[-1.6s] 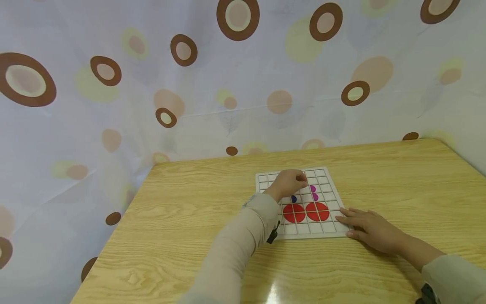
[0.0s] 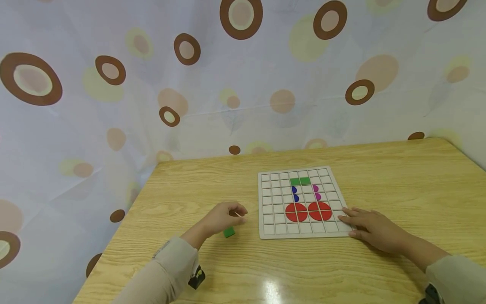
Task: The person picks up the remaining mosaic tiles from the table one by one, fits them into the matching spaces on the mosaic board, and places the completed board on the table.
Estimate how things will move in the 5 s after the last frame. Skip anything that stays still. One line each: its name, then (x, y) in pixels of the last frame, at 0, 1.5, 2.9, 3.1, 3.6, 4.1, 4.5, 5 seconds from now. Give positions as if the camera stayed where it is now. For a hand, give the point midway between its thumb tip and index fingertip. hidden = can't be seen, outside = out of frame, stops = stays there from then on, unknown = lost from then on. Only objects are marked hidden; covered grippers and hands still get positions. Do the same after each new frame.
green square mosaic tile: (229, 232) (230, 232) (263, 209) (269, 204) (284, 192) (295, 184) (306, 178) (314, 178)
left hand: (252, 214) (236, 229) (266, 203) (273, 199) (287, 188) (298, 179) (309, 174) (315, 174)

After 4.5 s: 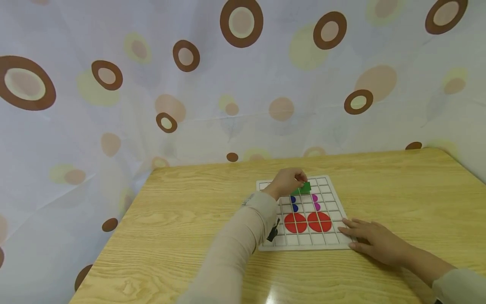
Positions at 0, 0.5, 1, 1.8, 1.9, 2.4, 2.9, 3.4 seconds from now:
green square mosaic tile: (306, 187) (313, 187) stops

